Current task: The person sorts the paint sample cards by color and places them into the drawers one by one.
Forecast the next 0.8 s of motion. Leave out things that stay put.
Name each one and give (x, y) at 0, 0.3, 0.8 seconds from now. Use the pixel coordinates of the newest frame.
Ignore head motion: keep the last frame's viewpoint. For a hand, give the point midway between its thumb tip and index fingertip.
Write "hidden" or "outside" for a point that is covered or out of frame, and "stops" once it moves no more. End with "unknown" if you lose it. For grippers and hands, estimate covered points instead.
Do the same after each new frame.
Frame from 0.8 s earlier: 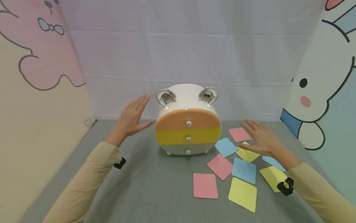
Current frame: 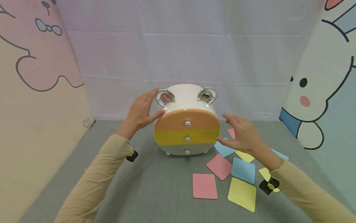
right hand: (218, 128) (208, 128) (190, 126)

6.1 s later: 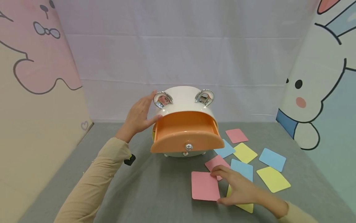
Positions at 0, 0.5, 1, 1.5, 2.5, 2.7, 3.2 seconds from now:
pink paint sample card: (205, 186) (199, 178) (199, 134) (192, 121) (189, 120) (180, 130) (180, 130)
right hand: (212, 188) (209, 178) (208, 138) (201, 125) (197, 121) (197, 121) unknown

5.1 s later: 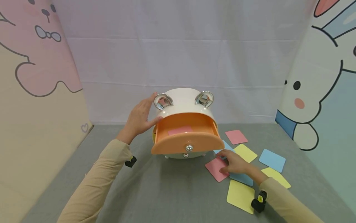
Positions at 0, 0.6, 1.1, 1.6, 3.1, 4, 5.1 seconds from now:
pink paint sample card: (218, 169) (220, 169) (223, 155) (238, 131) (202, 125) (201, 131) (201, 131)
right hand: (217, 163) (221, 158) (227, 145) (244, 121) (210, 118) (215, 117) (241, 135)

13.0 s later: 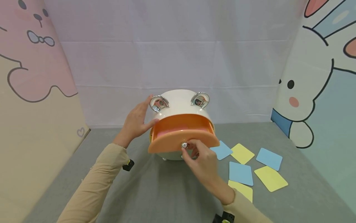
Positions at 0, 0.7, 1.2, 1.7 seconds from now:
orange top drawer: (184, 136) (184, 131) (183, 128) hidden
right hand: (184, 148) (183, 139) (183, 135) unknown

